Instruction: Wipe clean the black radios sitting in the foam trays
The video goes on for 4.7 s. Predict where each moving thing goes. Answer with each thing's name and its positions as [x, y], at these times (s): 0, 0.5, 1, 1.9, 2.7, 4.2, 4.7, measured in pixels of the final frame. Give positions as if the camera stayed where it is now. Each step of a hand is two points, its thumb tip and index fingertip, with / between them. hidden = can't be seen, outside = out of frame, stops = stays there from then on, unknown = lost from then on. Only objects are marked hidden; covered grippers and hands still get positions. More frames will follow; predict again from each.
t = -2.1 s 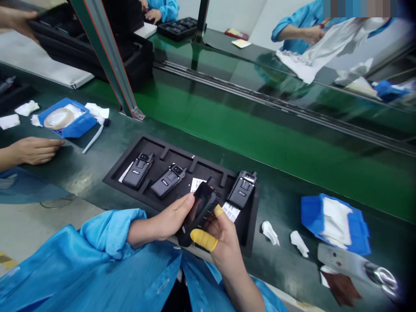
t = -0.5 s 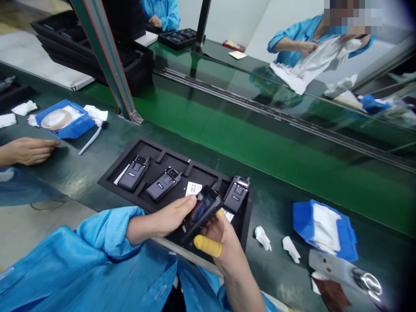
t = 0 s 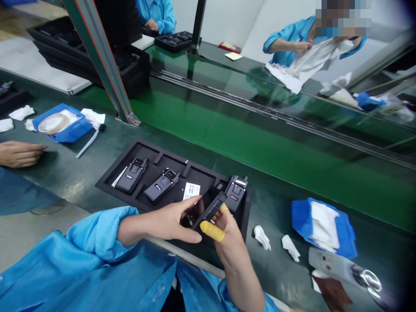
left hand: [201, 242]/[205, 199] [203, 235]/[208, 197] [198, 239]/[206, 194] [208, 232]/[214, 199] [201, 210]/[212, 221] [204, 221]/[217, 221] [207, 241]/[217, 224]
right hand: [201, 224]/[208, 197] [206, 231]/[206, 198] [195, 237]/[202, 201] [203, 229]/[206, 198] [204, 209]/[216, 191] [210, 211]/[218, 191] [205, 221]/[212, 193]

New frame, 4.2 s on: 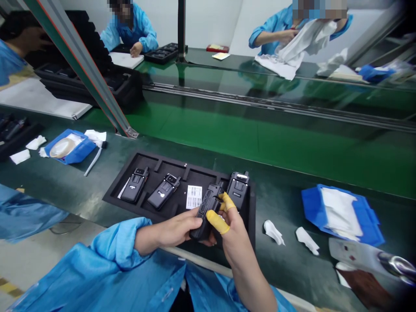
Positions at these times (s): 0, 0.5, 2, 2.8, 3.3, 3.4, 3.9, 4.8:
black handheld radio: [206, 212] [206, 211] [197, 206] [198, 205] [197, 208] [196, 208] [198, 201] [205, 216]
left hand: [202, 221]/[217, 220] [205, 240]/[218, 223] [193, 221]/[195, 189] [194, 212]/[196, 191] [200, 217]/[199, 196] [201, 223]/[199, 198] [209, 211]/[201, 195] [220, 228]/[217, 199]
right hand: [208, 211]/[217, 190] [204, 221]/[211, 192] [201, 225]/[208, 197] [200, 228]/[207, 199] [199, 232]/[209, 201] [200, 234]/[209, 203] [199, 232]/[206, 204] [198, 242]/[201, 226]

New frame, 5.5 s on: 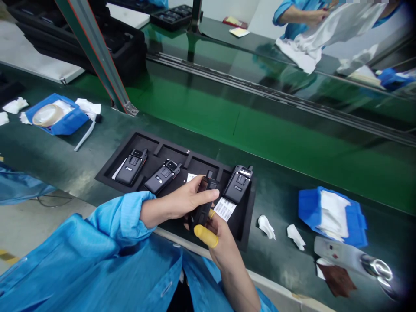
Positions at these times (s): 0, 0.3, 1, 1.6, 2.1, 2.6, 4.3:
left hand: [224, 192]/[213, 188] [218, 213]/[211, 174] [208, 239]/[214, 169] [211, 230]/[213, 168] [209, 237]/[210, 176] [216, 208]/[207, 168] [216, 226]/[219, 169]
right hand: [194, 228]/[193, 208] [197, 226]/[195, 207] [189, 241]/[196, 206] [193, 238]/[195, 204] [193, 238]/[197, 212] [197, 233]/[197, 208] [198, 230]/[206, 201]

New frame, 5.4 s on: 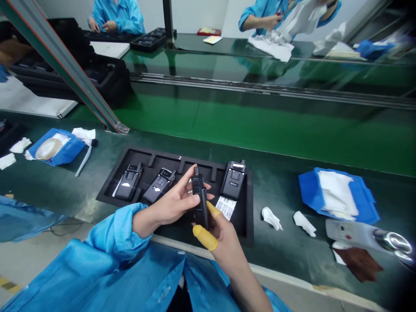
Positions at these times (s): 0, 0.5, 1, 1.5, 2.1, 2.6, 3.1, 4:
black handheld radio: [200, 200] [203, 202] [201, 194] [198, 195] [200, 195] [208, 210] stops
left hand: [199, 198]/[195, 165] [205, 212]/[200, 167] [197, 189]/[190, 160] [200, 211]/[188, 161] [205, 215]/[210, 188] [208, 243]/[223, 206] [205, 233]/[217, 202] [208, 236]/[221, 202]
right hand: [192, 227]/[197, 201] [196, 228]/[201, 205] [198, 219]/[208, 190] [198, 220]/[209, 194] [199, 219]/[216, 193] [205, 208]/[214, 176] [205, 206]/[210, 175] [209, 193]/[214, 174]

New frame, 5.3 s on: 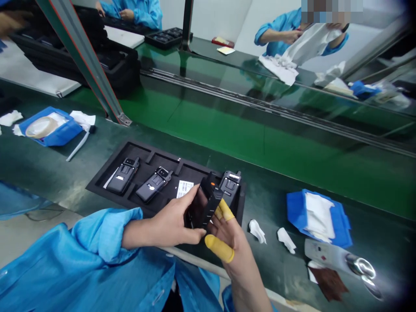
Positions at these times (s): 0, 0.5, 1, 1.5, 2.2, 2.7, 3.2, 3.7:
black handheld radio: [203, 205] [208, 213] [213, 222] [207, 207] [204, 207] [196, 200] [195, 202] [198, 204]
left hand: [205, 234]/[208, 193] [202, 243]/[208, 186] [199, 251]/[210, 192] [204, 237]/[212, 193] [201, 238]/[213, 201] [197, 230]/[208, 198] [196, 220]/[207, 199] [199, 224]/[211, 203]
right hand: [205, 237]/[214, 198] [197, 242]/[204, 204] [198, 248]/[205, 217] [201, 239]/[207, 201] [198, 228]/[203, 203] [183, 235]/[205, 198] [181, 235]/[204, 199] [182, 237]/[204, 202]

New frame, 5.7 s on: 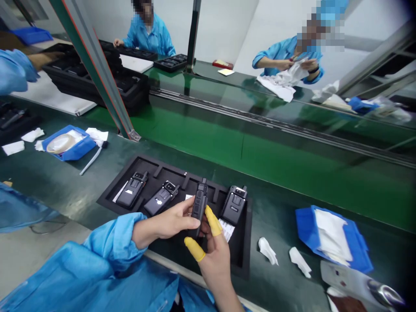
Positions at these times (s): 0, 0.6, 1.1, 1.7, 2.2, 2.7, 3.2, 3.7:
black handheld radio: [199, 208] [202, 187] [205, 186] [192, 202] [178, 206] [179, 201] [178, 195] [196, 201]
left hand: [202, 226]/[209, 210] [202, 197]/[197, 176] [199, 193]/[201, 180] [178, 211]/[193, 196] [165, 212]/[182, 198] [171, 196]/[191, 207] [170, 188]/[195, 199] [195, 199]/[203, 210]
right hand: [188, 239]/[206, 210] [202, 206]/[205, 194] [215, 205]/[215, 194] [192, 207]/[193, 189] [177, 213]/[184, 189] [204, 210]/[208, 192] [218, 219]/[215, 200] [202, 209]/[202, 196]

